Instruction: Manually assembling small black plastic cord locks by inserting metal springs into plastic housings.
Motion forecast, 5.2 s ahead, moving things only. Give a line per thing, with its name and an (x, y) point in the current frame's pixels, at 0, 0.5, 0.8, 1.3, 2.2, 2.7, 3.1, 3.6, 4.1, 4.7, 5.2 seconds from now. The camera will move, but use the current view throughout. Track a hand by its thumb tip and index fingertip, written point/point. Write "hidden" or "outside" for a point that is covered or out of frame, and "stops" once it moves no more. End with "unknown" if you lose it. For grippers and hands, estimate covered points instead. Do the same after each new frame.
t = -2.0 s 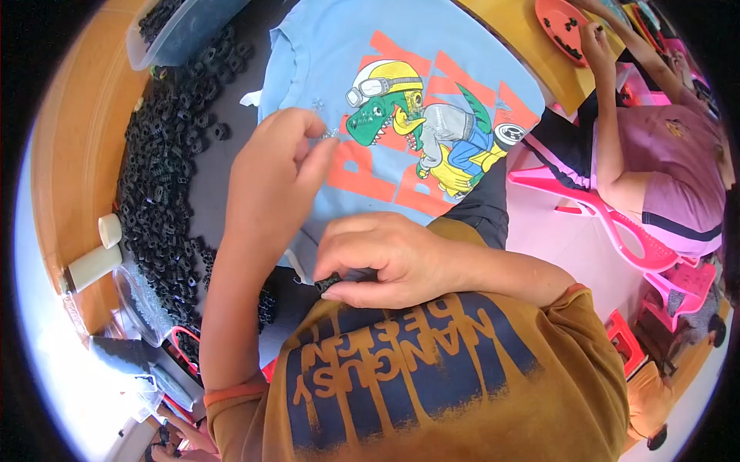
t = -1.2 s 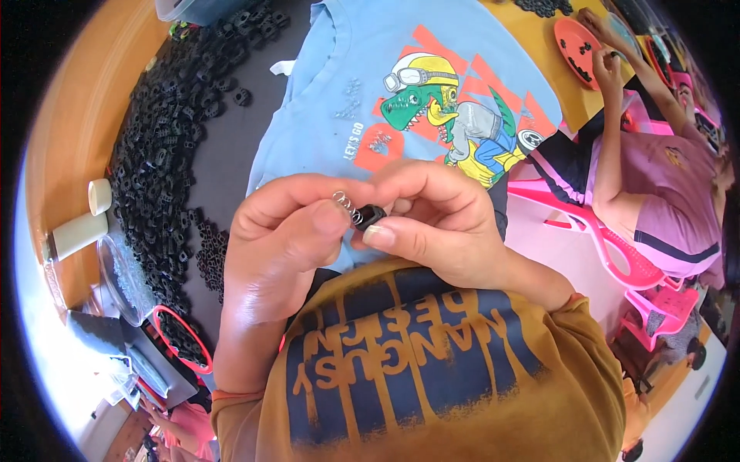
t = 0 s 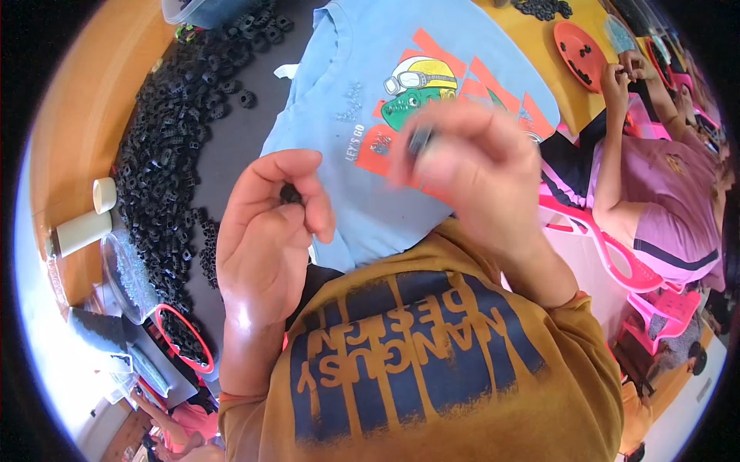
black cord lock housing: (421, 141) (385, 181) (369, 208) (377, 226) (383, 236) (384, 244) (387, 247) (379, 234) (375, 221) (307, 125) (264, 65)
small metal spring: hidden (384, 177) (366, 205) (373, 225) hidden hidden hidden hidden hidden hidden hidden
black cord lock plunger: (290, 194) (302, 217) (326, 208) (338, 210) (354, 235) (373, 245) hidden hidden hidden hidden hidden
left hand: (291, 210)/(314, 155) (307, 223)/(239, 129) (324, 212)/(243, 128) (336, 227)/(335, 193) (347, 256)/(349, 214) (351, 257)/(364, 230) (352, 261)/(377, 225) (359, 246)/(371, 203) (373, 232)/(370, 193) (371, 227)/(368, 193) (281, 74)/(249, 64)
right hand: (419, 166)/(411, 128) (392, 203)/(376, 167) (380, 228)/(361, 195) (384, 252)/(372, 220) (380, 255)/(378, 225) (385, 260)/(386, 237) (392, 261)/(382, 249) (389, 243)/(377, 235) (389, 223)/(372, 219) (387, 215)/(374, 208) (376, 209)/(354, 199)

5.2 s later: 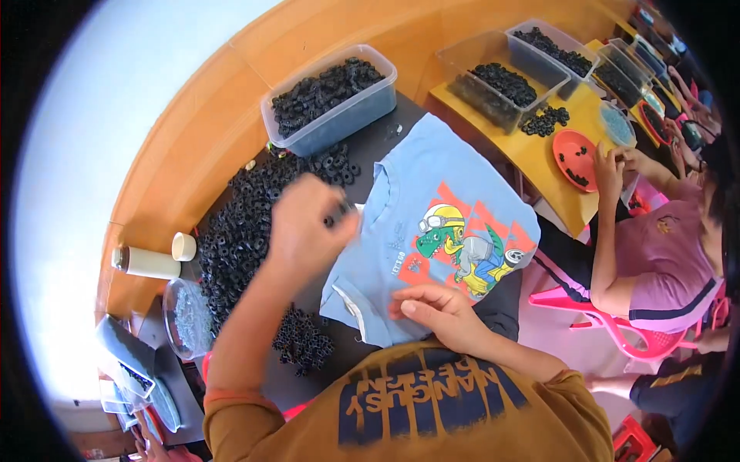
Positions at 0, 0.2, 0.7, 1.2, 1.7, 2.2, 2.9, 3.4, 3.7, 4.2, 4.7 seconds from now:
black cord lock housing: (326, 223) (326, 223) (326, 223) (321, 229) (275, 309) hidden hidden (357, 319) (363, 301) (383, 299) (384, 340)
black cord lock plunger: hidden hidden hidden hidden hidden hidden (371, 331) (360, 306) (357, 281) (365, 282) (372, 282)
left hand: (355, 216)/(336, 206) (307, 113)/(290, 113) (319, 233)/(318, 223) (325, 231)/(319, 219) (265, 304)/(282, 287) (328, 326)/(318, 321) (372, 334)/(365, 327) (343, 306)/(360, 299) (344, 284)/(364, 276) (370, 297)/(379, 286) (360, 273)/(375, 260)
right hand: (407, 307)/(393, 300) (405, 314)/(393, 307) (404, 325)/(391, 317) (404, 331)/(394, 324) (401, 329)/(388, 320) unknown

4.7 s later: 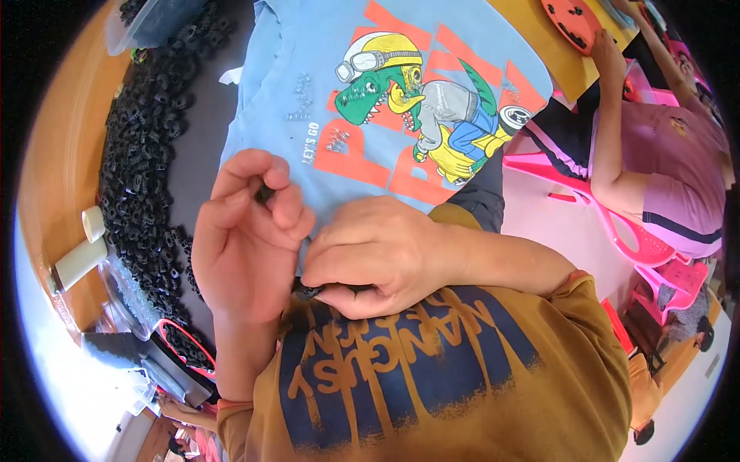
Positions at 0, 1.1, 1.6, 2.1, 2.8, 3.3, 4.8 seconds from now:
black cord lock housing: (308, 288) (315, 282) (310, 276) (309, 274) (314, 261) (320, 203) (328, 209)
black cord lock plunger: (265, 192) hidden (238, 187) hidden hidden hidden hidden
small metal spring: hidden hidden hidden hidden (304, 156) (293, 191) (312, 207)
left hand: (239, 183)/(261, 151) (288, 155)/(278, 161) (275, 161)/(262, 172) (286, 168)/(280, 163) (291, 174)/(284, 167) (280, 189)/(288, 192) (307, 219)/(299, 206)
right hand: (329, 289)/(318, 282) (331, 286)/(321, 275) (328, 275)/(319, 267) (326, 277)/(318, 265) (333, 271)/(321, 254) (334, 216)/(322, 197) (319, 227)/(311, 210)

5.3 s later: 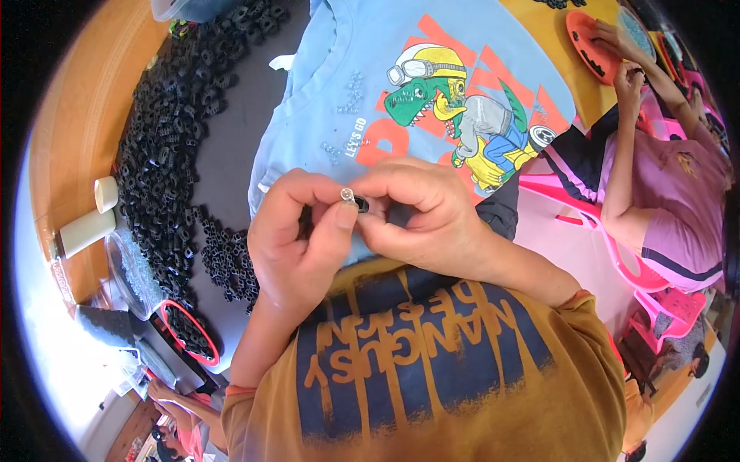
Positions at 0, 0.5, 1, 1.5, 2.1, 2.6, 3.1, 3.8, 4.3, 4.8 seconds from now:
black cord lock plunger: hidden (299, 214) (296, 216) (291, 219) (276, 204) (290, 207) (302, 195) (335, 221) (346, 221) hidden
small metal spring: (348, 195) (341, 203) (348, 215) (340, 208) (353, 214) (359, 216) (361, 209) (361, 206) hidden hidden
left hand: (348, 206)/(340, 198) (339, 211)/(332, 201) (335, 215)/(345, 188) (339, 212)/(333, 180) (287, 220)/(306, 166) (297, 211)/(293, 167) (295, 201)/(302, 155) (318, 228)/(332, 187) (322, 224)/(333, 213) (333, 227)/(346, 218)
right hand: (358, 215)/(351, 201) (357, 228)/(355, 208) (363, 233)/(351, 210) (357, 224)/(355, 207) (362, 231)/(347, 208) (368, 235)/(352, 210) (368, 231)/(354, 204) (368, 227)/(355, 204) (361, 234)/(354, 216) (359, 235)/(359, 222)

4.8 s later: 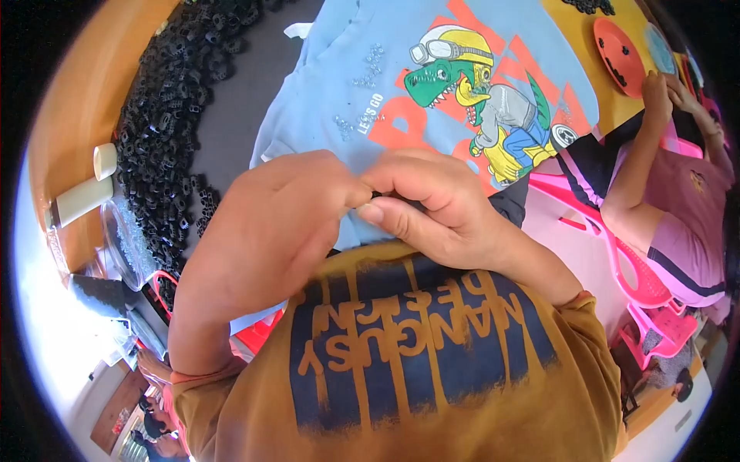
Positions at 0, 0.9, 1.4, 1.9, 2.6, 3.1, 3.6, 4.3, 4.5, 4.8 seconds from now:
black cord lock housing: (376, 195) (379, 178) (354, 170) hidden hidden hidden hidden hidden hidden hidden
black cord lock housing: hidden hidden hidden hidden hidden (215, 77) (215, 77) (266, 68) (350, 168) (371, 196)
left hand: (340, 208)/(354, 199) (365, 203)/(366, 165) (353, 184)/(341, 139) unknown
right hand: (367, 218)/(367, 205) (377, 193)/(371, 186) (375, 198)/(358, 188) (370, 193)/(353, 173) (373, 233)/(372, 231) (375, 238)/(367, 235) (378, 227)/(372, 222) (382, 213)/(366, 197) (381, 192)/(369, 136) (375, 218)/(365, 192)

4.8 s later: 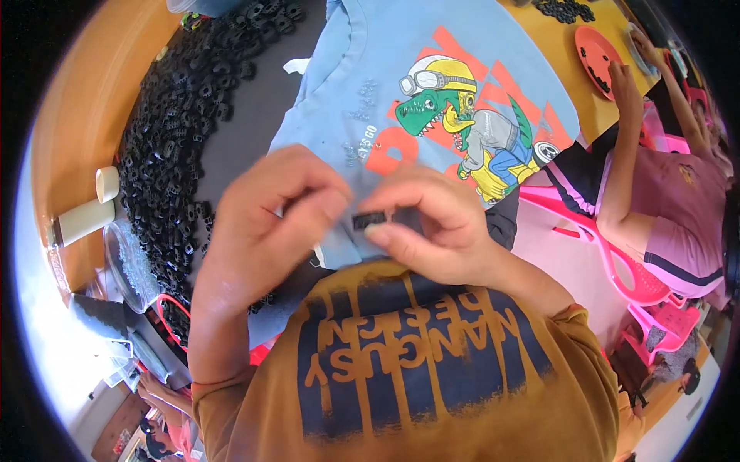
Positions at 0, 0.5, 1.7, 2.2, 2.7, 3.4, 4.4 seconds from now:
black cord lock housing: (370, 221) (362, 258) hidden (395, 203) (392, 211) (377, 218) (381, 204)
small metal spring: hidden hidden hidden (404, 198) (397, 207) (375, 218) hidden
black cord lock plunger: hidden hidden hidden hidden hidden (330, 239) (370, 205)
left hand: (329, 196)/(327, 194) (367, 158)/(378, 137) (385, 236)/(384, 198) (236, 241)/(228, 228) (247, 242)/(238, 231) (315, 248)/(325, 222) (345, 225)/(363, 189)
right hand: (374, 240)/(365, 217) (371, 265)/(364, 254) (399, 224)/(395, 192) (400, 223)/(393, 193) (394, 233)/(386, 201) (380, 238)/(371, 208) (382, 219)/(373, 201)

